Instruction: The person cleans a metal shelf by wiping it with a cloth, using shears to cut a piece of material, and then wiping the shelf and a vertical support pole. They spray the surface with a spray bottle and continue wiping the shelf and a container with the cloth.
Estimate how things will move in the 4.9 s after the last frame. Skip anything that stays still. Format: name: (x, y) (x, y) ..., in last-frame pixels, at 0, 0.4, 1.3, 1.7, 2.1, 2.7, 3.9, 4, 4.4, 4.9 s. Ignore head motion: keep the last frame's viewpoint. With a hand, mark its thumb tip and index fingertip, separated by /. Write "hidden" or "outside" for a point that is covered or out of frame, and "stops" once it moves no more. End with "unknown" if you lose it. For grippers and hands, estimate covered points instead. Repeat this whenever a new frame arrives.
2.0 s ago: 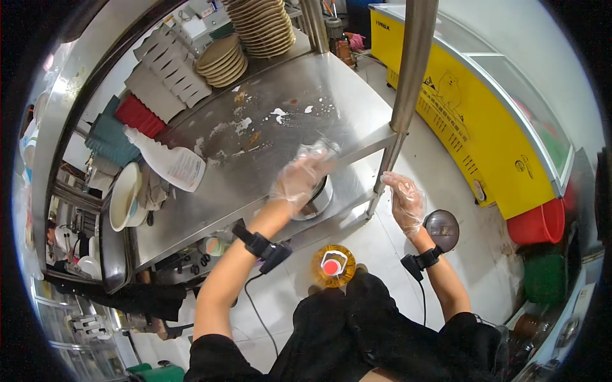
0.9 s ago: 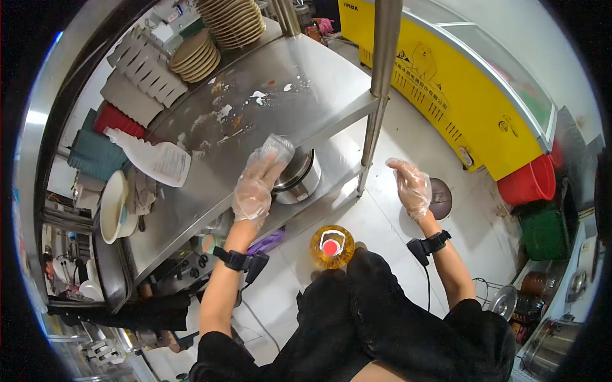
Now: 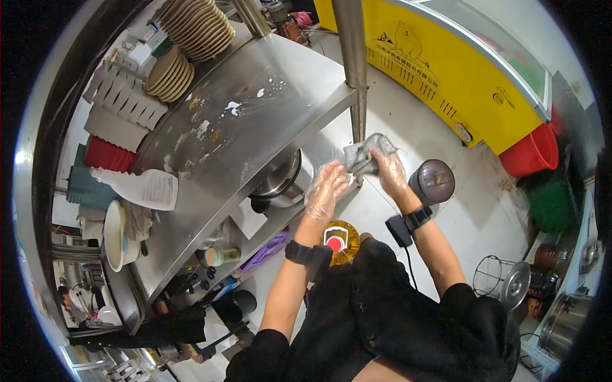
grey wiping cloth: (366, 155) (356, 110) (362, 136) (359, 124) (359, 122) (362, 131) (360, 125) (360, 117) (358, 145) (359, 157)
left hand: (333, 165)/(338, 162) (337, 167)/(338, 163) (342, 172)/(342, 167) (351, 159)/(352, 155) (344, 163)/(345, 160) (352, 133)/(357, 138) (354, 126)/(344, 123) (349, 125)/(339, 121) (349, 149)/(343, 144) (354, 156)/(353, 152)
right hand: (369, 154)/(365, 148) (356, 102)/(368, 103) (361, 129)/(367, 125) (358, 117)/(371, 110) (361, 113)/(370, 107) (366, 123)/(369, 123) (366, 121)/(369, 118) (367, 110)/(370, 108) (364, 141)/(369, 137) (362, 156)/(365, 152)

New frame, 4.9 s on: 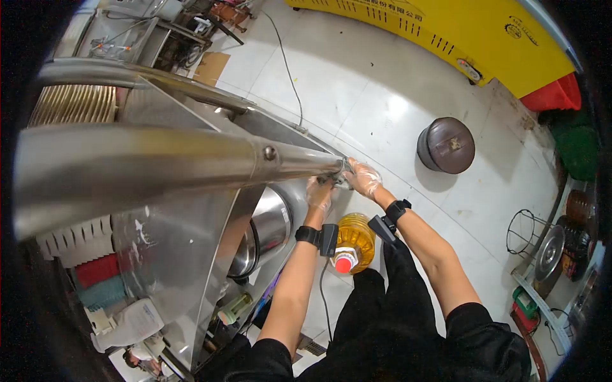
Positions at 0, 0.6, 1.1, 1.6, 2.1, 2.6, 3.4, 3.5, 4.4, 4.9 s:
grey wiping cloth: (339, 174) (302, 187) (47, 224) (118, 155) (253, 170) hidden hidden hidden hidden (102, 138)
left hand: (332, 178)/(329, 170) (300, 211)/(288, 193) (54, 238)/(35, 210) (110, 160)/(97, 137) (241, 160)/(214, 142) (182, 322)/(145, 295) (177, 284)/(161, 271) (179, 279)/(164, 268) (186, 288)/(174, 274) (184, 287)/(179, 272)
right hand: (343, 174)/(346, 161) (309, 188)/(321, 152) unknown

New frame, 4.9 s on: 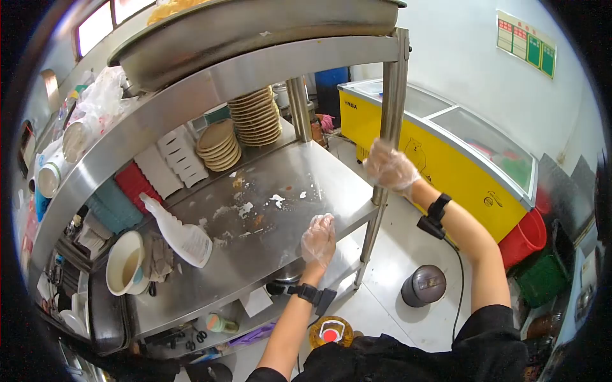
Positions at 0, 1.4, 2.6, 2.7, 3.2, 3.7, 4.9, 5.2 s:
grey wiping cloth: (377, 164) (391, 100) (392, 141) (392, 119) (392, 140) (387, 109) (335, 196) (343, 193)
left hand: (331, 224)/(330, 219) (340, 226)/(338, 213) (393, 172)/(382, 152) (392, 174)/(379, 162) (387, 179)/(376, 169) (332, 221)/(330, 206) (317, 206)/(313, 187) (350, 207)/(349, 189)
right hand: (379, 170)/(371, 157) (384, 102)/(411, 81) (381, 145)/(404, 121) (382, 122)/(405, 103) (378, 144)/(402, 125) (393, 114)/(373, 98) (356, 182)/(357, 170) (358, 185)/(358, 170)

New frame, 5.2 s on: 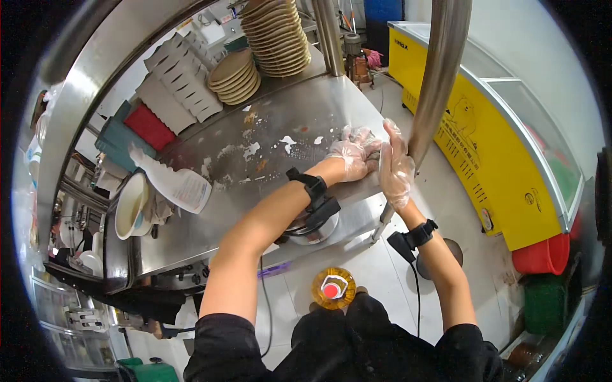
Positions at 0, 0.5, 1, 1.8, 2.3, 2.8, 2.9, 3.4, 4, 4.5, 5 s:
grey wiping cloth: (366, 148) (311, 121) (317, 90) (326, 76) (325, 81) (337, 91) (332, 89) (350, 84) (321, 80) (382, 117) (346, 104)
left hand: (373, 166)/(377, 144) (312, 125)/(319, 120) (318, 92)/(325, 93) (322, 76)/(323, 77) (316, 84)/(328, 82) (326, 92)/(341, 89) (322, 92)/(337, 89) (338, 85)/(347, 83) (315, 83)/(322, 79) (368, 121)/(387, 121) (334, 108)/(353, 100)
right hand: (384, 145)/(387, 124) (371, 138)/(370, 123) (375, 139)/(375, 125) (368, 144)/(371, 129) (365, 145)/(368, 131) (366, 145)/(367, 133) (366, 144)/(367, 133) (365, 144)/(366, 134) (365, 144)/(366, 135) stops

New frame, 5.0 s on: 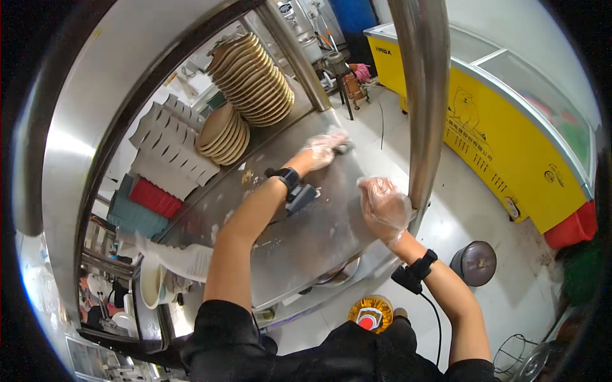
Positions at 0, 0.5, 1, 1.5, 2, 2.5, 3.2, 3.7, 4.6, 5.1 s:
grey wiping cloth: (338, 142) (331, 194) (348, 131) (348, 134) (327, 230) (259, 253) (304, 252) (330, 235) (321, 250) (217, 313)
left hand: (326, 149)/(344, 136) (333, 201)/(346, 189) (348, 133)/(354, 132) (348, 134)/(351, 133) (312, 243)/(338, 224) (258, 266)/(258, 249) (212, 304)/(204, 293) (192, 311)/(187, 303) (189, 302)/(187, 296) (193, 303)/(193, 298)
right hand: (366, 189)/(364, 186) (370, 188)/(366, 181) (386, 185)/(382, 166) (384, 185)/(379, 168) (383, 187)/(376, 172) (304, 265)/(307, 242) (302, 266)/(294, 246) (332, 250)/(323, 230) (318, 262)/(316, 244) (221, 326)/(211, 312)

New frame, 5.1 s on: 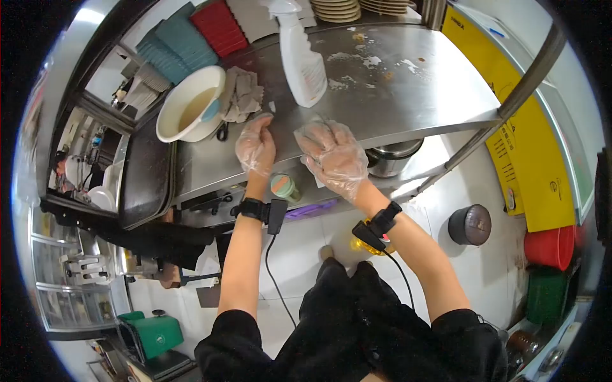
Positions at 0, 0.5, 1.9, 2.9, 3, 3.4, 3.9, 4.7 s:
grey wiping cloth: (318, 137) (384, 118) (276, 145) (219, 167) (202, 176) (198, 181) (185, 184) (238, 168)
left hand: (264, 129)/(269, 119) (265, 130)/(270, 119) (184, 198)/(184, 191) (233, 202)/(239, 197) (225, 209)/(228, 205) (206, 218)/(212, 211) (205, 218)/(211, 210) (240, 185)/(242, 158)
right hand: (313, 157)/(306, 134) (369, 131)/(371, 109) (281, 175)/(257, 149) (229, 181)/(201, 171) (211, 186)/(185, 178) (205, 190)/(188, 177) (187, 191)/(176, 179) (300, 173)/(290, 135)

